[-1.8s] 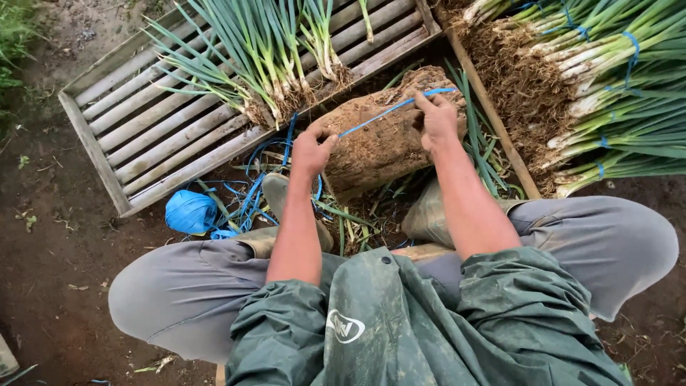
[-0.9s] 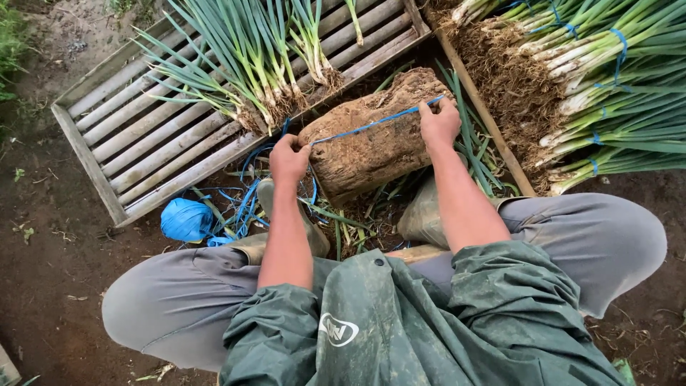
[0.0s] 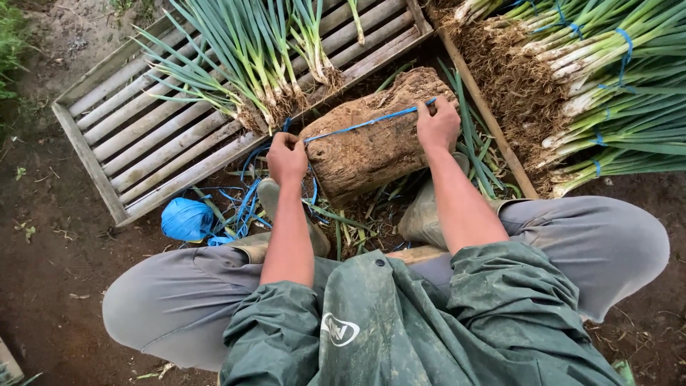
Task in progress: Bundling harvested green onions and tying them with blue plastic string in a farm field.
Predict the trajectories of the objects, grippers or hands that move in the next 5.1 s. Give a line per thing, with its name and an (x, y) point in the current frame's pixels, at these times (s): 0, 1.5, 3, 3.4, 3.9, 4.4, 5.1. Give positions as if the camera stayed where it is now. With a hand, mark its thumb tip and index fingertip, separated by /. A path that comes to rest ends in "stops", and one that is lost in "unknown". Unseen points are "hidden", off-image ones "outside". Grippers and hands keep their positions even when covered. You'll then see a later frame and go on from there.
strip of blue plastic string: (368, 123) (380, 125) (372, 128) (369, 131) (364, 130) (340, 140) (340, 140)
left hand: (300, 145)/(298, 143) (394, 165)/(384, 133) (381, 168)/(359, 135) (378, 169)/(355, 136) (350, 167)/(329, 140) (357, 169)/(333, 146) (329, 165)/(327, 157)
right hand: (419, 104)/(429, 114) (425, 104)/(442, 92) (380, 126)/(383, 120) (387, 129)/(389, 120) (390, 121)/(396, 116) (330, 98)/(332, 95) (248, 94)/(269, 82)

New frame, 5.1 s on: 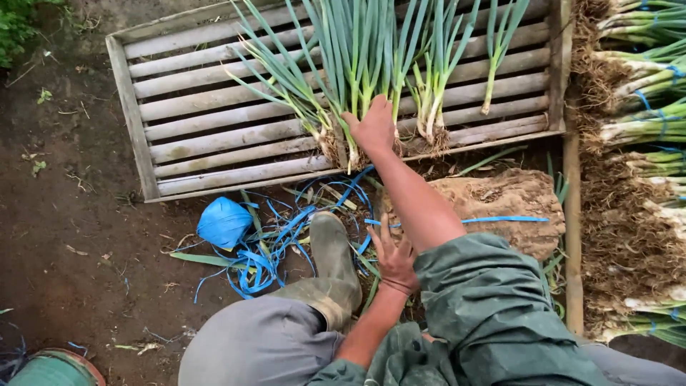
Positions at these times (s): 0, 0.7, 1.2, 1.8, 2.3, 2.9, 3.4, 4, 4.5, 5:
bunch of green onions: (384, 64) (388, 74) (396, 72) (386, 64) (445, 73) (456, 167) (454, 172) (457, 176) (463, 177) (469, 185)
left hand: (421, 238)/(421, 229) (438, 249)/(428, 221) (437, 246)/(428, 222) (431, 245)/(429, 219) (439, 251)/(427, 223) (432, 239)/(427, 218) stops
right hand: (344, 113)/(372, 107) (384, 123)/(389, 105) (402, 129)/(403, 111) (378, 117)/(390, 110) (430, 134)/(440, 118) (438, 234)/(477, 213) (466, 230)/(473, 212) (460, 234)/(468, 218) (468, 238)/(475, 229) (446, 296)/(463, 246)

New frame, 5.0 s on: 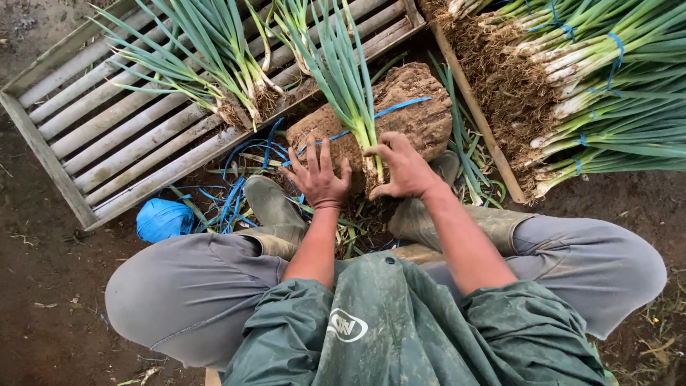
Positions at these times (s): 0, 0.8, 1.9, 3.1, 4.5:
bunch of green onions: (232, 49) (232, 49) (232, 49) (235, 36) (232, 46)
left hand: (345, 157)/(327, 137) (345, 158)/(326, 137) (346, 157)/(323, 136) (319, 150)/(318, 130) (345, 158)/(329, 137)
right hand: (368, 200)/(365, 150) (367, 145)/(382, 127) (374, 124)/(376, 120) (261, 86)/(278, 72) (266, 103)/(275, 91)

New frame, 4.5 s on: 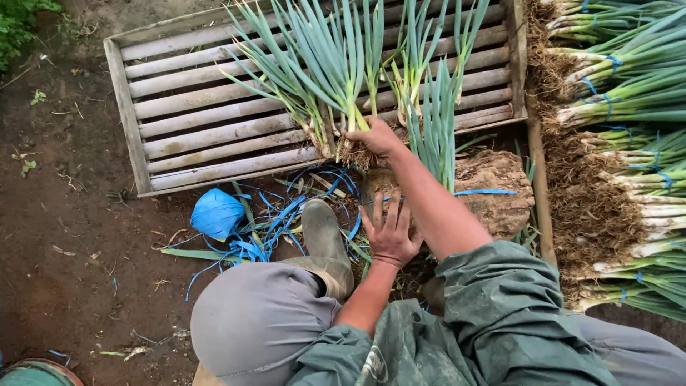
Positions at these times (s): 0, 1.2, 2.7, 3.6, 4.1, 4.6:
bunch of green onions: (437, 148) (437, 148) (437, 148) (434, 156) (427, 160) (417, 157)
bunch of green onions: (339, 75) (471, 175) (510, 162) (464, 160) (455, 165) (440, 160)
left hand: (418, 222)/(411, 198) (412, 215)/(404, 191) (441, 222)/(437, 195) (446, 220)/(432, 196) (414, 209)/(414, 193) (398, 187)/(397, 185)
right hand: (348, 135)/(357, 124) (459, 231)/(475, 207) (470, 219)/(490, 199) (457, 206)/(457, 189) (438, 205)/(447, 189) (431, 228)/(449, 193)

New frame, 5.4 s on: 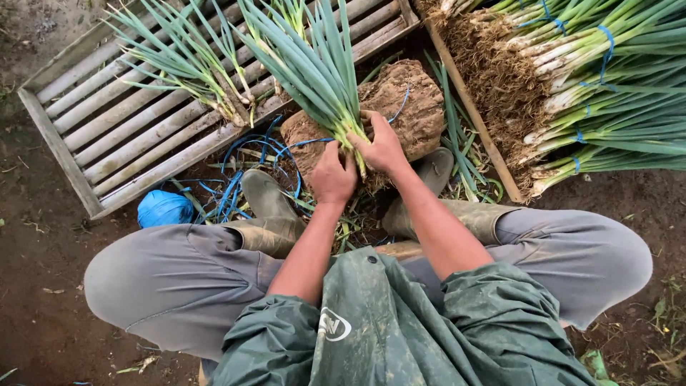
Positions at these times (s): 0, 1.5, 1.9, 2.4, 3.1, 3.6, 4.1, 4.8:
left hand: (353, 155)/(342, 142) (335, 145)/(331, 138) (344, 137)/(325, 134) (329, 137)/(323, 133) (341, 139)/(332, 143) (338, 137)/(330, 141) stops
right hand: (346, 135)/(360, 113) (355, 137)/(354, 122) (352, 137)/(353, 122) (349, 150)/(356, 119) (348, 144)/(355, 119) (360, 135)/(363, 124) (362, 137)/(367, 119) (351, 153)/(351, 136)

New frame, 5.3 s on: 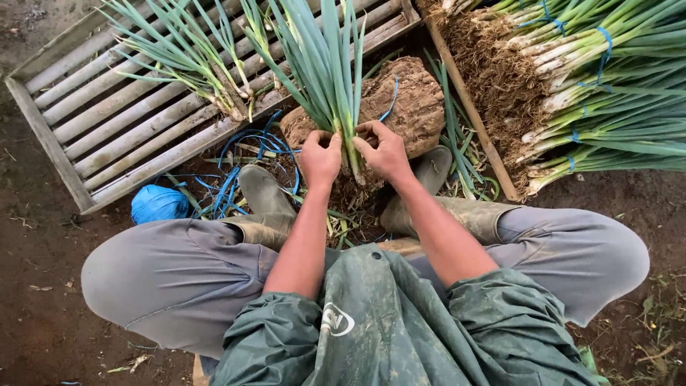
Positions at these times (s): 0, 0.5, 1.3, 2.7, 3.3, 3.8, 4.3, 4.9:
bunch of green onions: (332, 99) (333, 115) stops
bunch of green onions: (332, 88) (332, 102) stops
small bunch of green onions: (194, 66) (194, 66) (179, 80) (165, 65) (178, 70) (167, 63) (263, 85) (321, 100)
left hand: (338, 136)/(333, 139) (318, 134)/(324, 140) (219, 121)/(218, 122) (224, 76)/(217, 74) (241, 112)/(221, 111) (219, 97)/(211, 89) (306, 119)/(298, 104) (348, 151)/(343, 142)
right hand: (354, 139)/(357, 130) (376, 121)/(374, 125) (347, 83)/(348, 71) (337, 62)/(338, 53) (321, 66)/(322, 55) (318, 74)/(320, 61) (326, 111)/(323, 95) (345, 157)/(347, 133)

